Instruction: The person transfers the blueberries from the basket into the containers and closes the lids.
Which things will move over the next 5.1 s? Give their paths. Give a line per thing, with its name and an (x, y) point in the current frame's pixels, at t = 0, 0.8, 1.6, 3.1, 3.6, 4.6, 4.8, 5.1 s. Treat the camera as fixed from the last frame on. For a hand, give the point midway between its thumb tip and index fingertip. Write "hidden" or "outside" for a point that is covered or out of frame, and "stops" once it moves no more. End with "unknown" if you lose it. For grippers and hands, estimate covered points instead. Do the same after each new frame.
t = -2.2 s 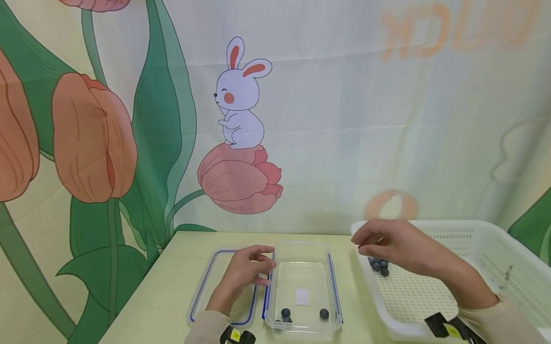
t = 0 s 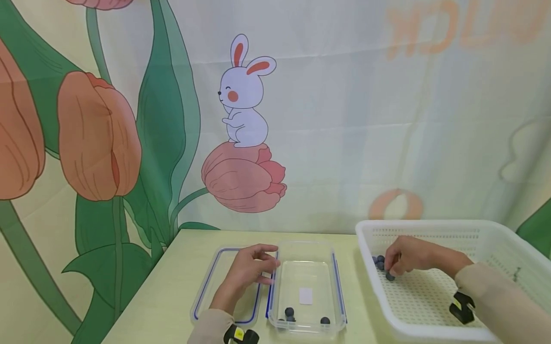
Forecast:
blueberry: (390, 276) (386, 267) (378, 230) (327, 268) (311, 288) (308, 311) (307, 316) (307, 316)
right hand: (381, 265) (376, 259) (371, 225) (323, 261) (307, 281) (304, 308) (306, 303) (314, 289)

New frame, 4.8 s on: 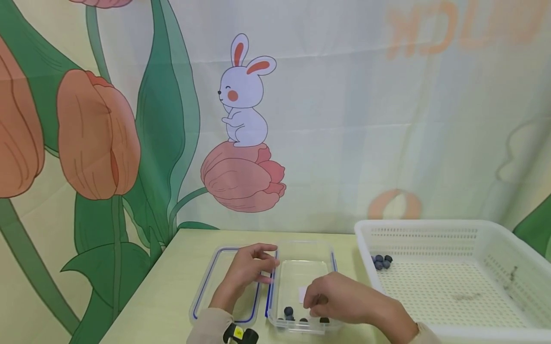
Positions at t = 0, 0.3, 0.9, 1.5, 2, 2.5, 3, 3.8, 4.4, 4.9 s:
blueberry: (386, 264) (386, 264) (386, 264) (386, 264) (386, 264) (385, 266) (384, 266) (380, 230) (362, 233) (339, 254)
right hand: (305, 303) (313, 288) (344, 249) (369, 232) (373, 248) (377, 259) (376, 260) (370, 229) (355, 231) (332, 253)

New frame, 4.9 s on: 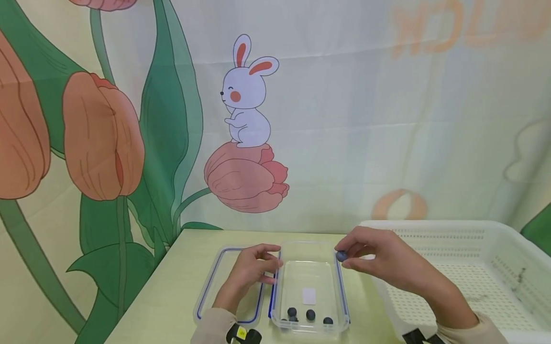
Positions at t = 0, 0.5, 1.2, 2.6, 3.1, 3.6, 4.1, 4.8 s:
blueberry: (342, 256) (318, 282) (313, 311) (312, 334) stops
right hand: (335, 254) (314, 277) (310, 304) (320, 282) (349, 251) (369, 229) (381, 233) (387, 250)

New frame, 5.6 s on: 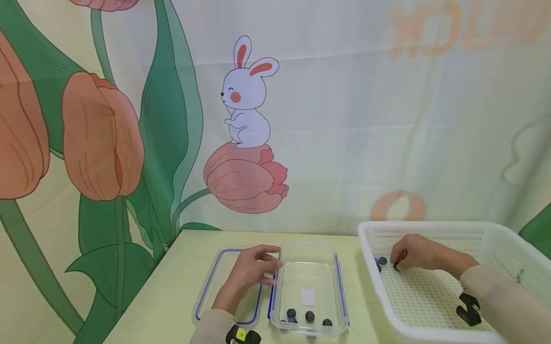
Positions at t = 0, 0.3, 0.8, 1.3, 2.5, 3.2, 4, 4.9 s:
blueberry: (397, 267) (393, 254) (381, 237) (379, 230) (329, 279) (313, 308) stops
right hand: (386, 258) (382, 249) (371, 233) (372, 226) (325, 272) (324, 274) (350, 234) (368, 234)

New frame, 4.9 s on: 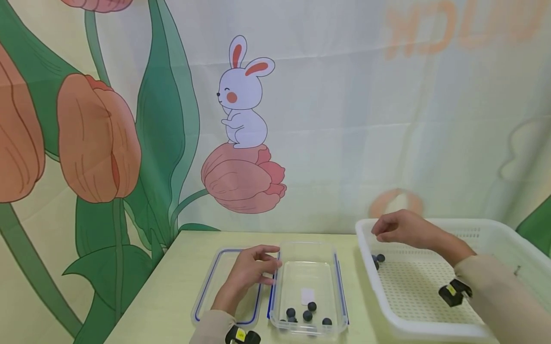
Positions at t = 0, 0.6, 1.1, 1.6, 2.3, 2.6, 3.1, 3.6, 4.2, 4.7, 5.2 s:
blueberry: (381, 258) (381, 258) (381, 263) (378, 251) (371, 232) (356, 243) (327, 269) (319, 282) (328, 299) stops
right hand: (366, 233) (371, 251) (375, 257) (370, 246) (363, 229) (351, 240) (324, 263) (315, 276) (316, 281) (328, 263) (354, 237)

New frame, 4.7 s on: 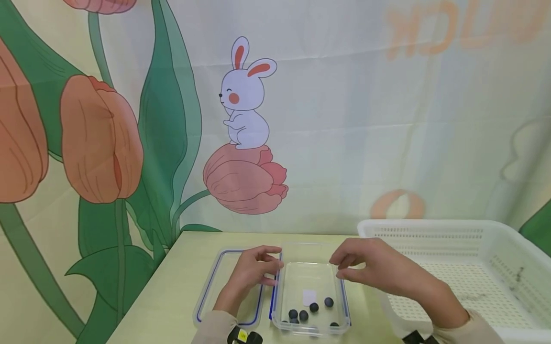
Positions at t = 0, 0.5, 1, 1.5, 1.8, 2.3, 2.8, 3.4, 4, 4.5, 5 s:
blueberry: (378, 266) (378, 266) (378, 266) (378, 266) (379, 267) (381, 255) (379, 238) (378, 233) (366, 245) (339, 268) (322, 288)
right hand: (330, 264) (356, 238) (370, 244) (370, 258) (372, 262) (372, 251) (369, 236) (371, 230) (361, 243) (336, 264) (318, 284)

